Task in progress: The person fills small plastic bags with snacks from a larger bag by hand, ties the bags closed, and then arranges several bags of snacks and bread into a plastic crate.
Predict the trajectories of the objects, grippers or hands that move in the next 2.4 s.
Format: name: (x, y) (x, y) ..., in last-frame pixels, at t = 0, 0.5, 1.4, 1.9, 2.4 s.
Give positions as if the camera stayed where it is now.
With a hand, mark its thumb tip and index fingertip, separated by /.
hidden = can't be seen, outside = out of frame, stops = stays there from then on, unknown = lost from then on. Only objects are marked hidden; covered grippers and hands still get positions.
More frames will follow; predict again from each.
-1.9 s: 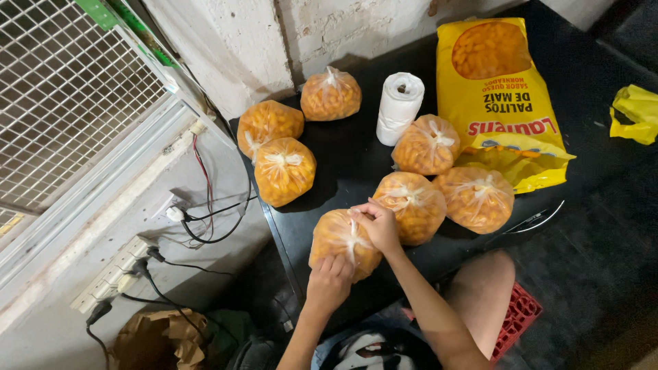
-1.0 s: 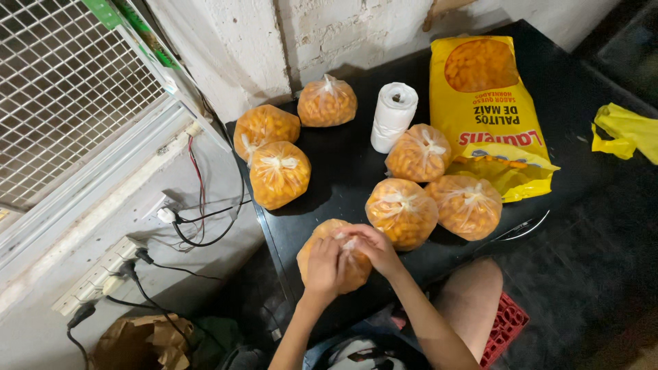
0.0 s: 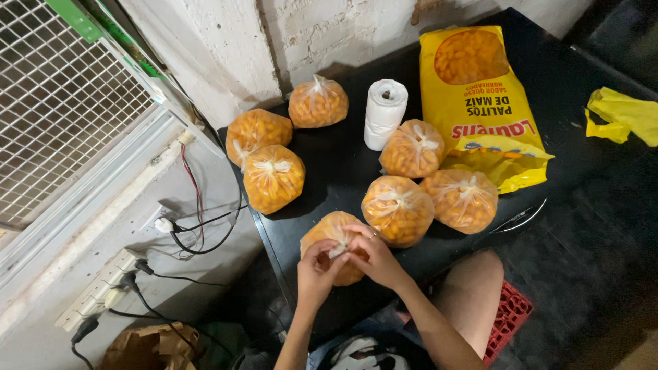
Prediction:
clear bag of orange corn snacks: (334, 247) (333, 246) (333, 244) (344, 253) (331, 207)
left hand: (348, 261)/(339, 250) (343, 254)/(345, 247) (334, 250)/(336, 248) (332, 253)/(327, 260) (338, 282)/(318, 257)
right hand: (347, 259)/(350, 261) (347, 249)/(344, 241) (345, 247)/(342, 241) (344, 248)/(345, 246) (358, 199)/(360, 208)

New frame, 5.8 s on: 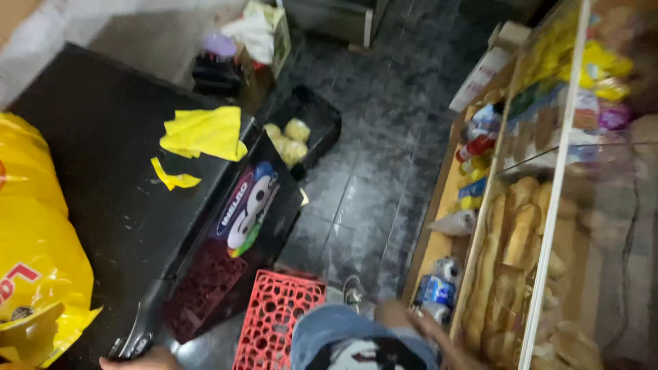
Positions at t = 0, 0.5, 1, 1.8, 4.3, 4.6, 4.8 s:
black plastic crate: (300, 132) (300, 132) (300, 132) (300, 132) (360, 188) (370, 221) (366, 232)
clear bag of yellow ring snacks: (297, 131) (297, 131) (297, 131) (297, 131) (359, 182) (365, 216) (357, 232)
right hand: (406, 312)/(410, 309) (418, 224)/(417, 236) (402, 146)/(399, 150) (356, 108)/(360, 113) unknown

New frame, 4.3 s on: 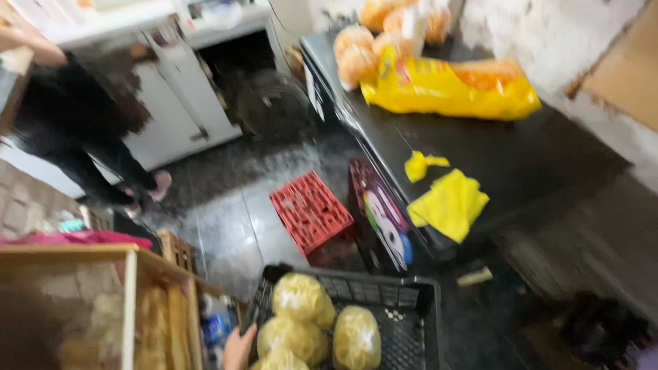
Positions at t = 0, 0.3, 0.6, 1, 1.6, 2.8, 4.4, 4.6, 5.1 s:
clear bag of orange corn snacks: (377, 13) (377, 13) (377, 13) (377, 13) (377, 13) (377, 13) (372, 6) (375, 15) (305, 47)
black plastic crate: (347, 327) (313, 305) (307, 284) (279, 213) (267, 150) (283, 94) hidden hidden (283, 91)
clear bag of yellow ring snacks: (356, 337) (325, 309) (318, 285) (293, 213) (277, 160) (293, 107) (300, 104) stops
left hand: (259, 328)/(244, 333) (232, 317)/(222, 326) (229, 283)/(227, 294) (212, 213)/(209, 222) (214, 145)/(205, 152) (252, 63)/(252, 65) unknown

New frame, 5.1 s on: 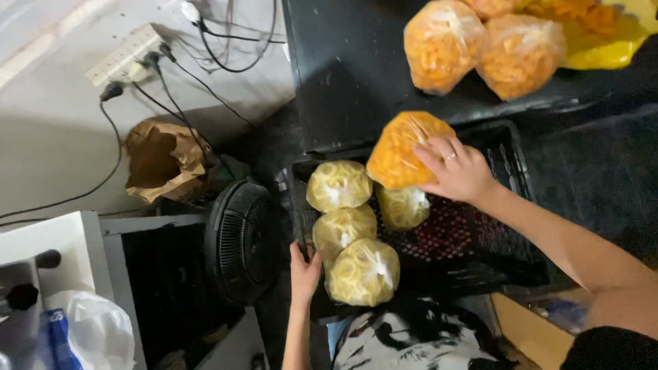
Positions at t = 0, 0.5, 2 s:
clear bag of orange corn snacks: (409, 150) (418, 246) (414, 240)
clear bag of yellow ring snacks: (403, 205) (403, 205) (419, 178)
left hand: (321, 254)/(309, 247) (322, 251)/(312, 246) (367, 303)/(364, 276)
right hand: (411, 188)/(414, 154) (427, 280)/(410, 246) (443, 199)/(460, 180)

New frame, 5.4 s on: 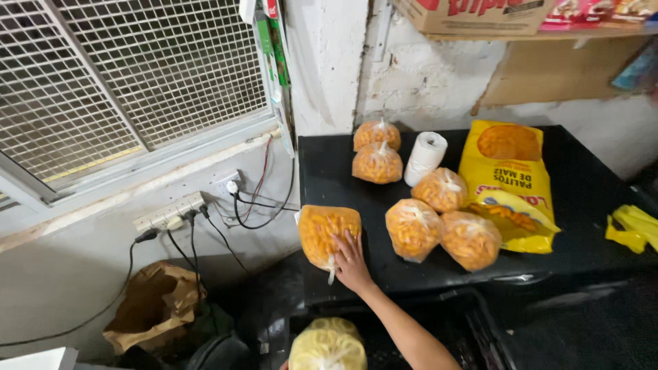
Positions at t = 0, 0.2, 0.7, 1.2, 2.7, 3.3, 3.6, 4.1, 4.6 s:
clear bag of orange corn snacks: (329, 235) (343, 266) (412, 358) (401, 362) outside stops
clear bag of orange corn snacks: (413, 228) (413, 228) (413, 228) (413, 228) (413, 222) (398, 251) (399, 293) (397, 344) (395, 342)
right hand: (336, 264)/(337, 263) (358, 294)/(360, 298) outside/(428, 358) (391, 345)/(395, 334) (398, 230)/(425, 205) (391, 278)/(404, 240) (405, 335)/(413, 297) outside/(404, 354) outside/(375, 327)

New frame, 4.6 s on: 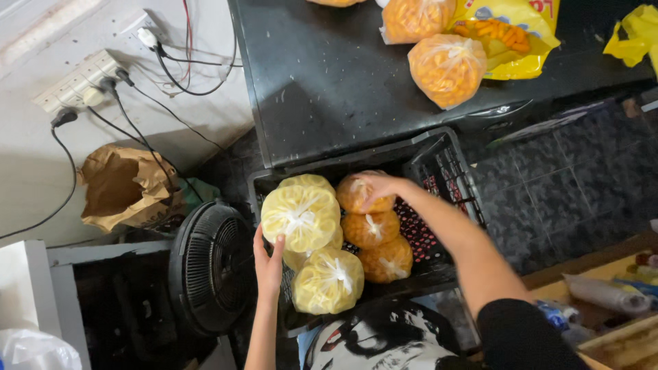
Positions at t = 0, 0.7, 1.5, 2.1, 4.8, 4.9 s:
clear bag of orange corn snacks: (447, 69) (447, 69) (438, 73) (384, 149) hidden hidden
left hand: (284, 236)/(263, 226) (281, 245)/(266, 232) (272, 242)/(267, 233) (269, 243)/(268, 242) unknown
right hand: (359, 220)/(346, 181) (359, 183)/(360, 177) (422, 95)/(452, 56) (384, 191)/(400, 150) outside outside

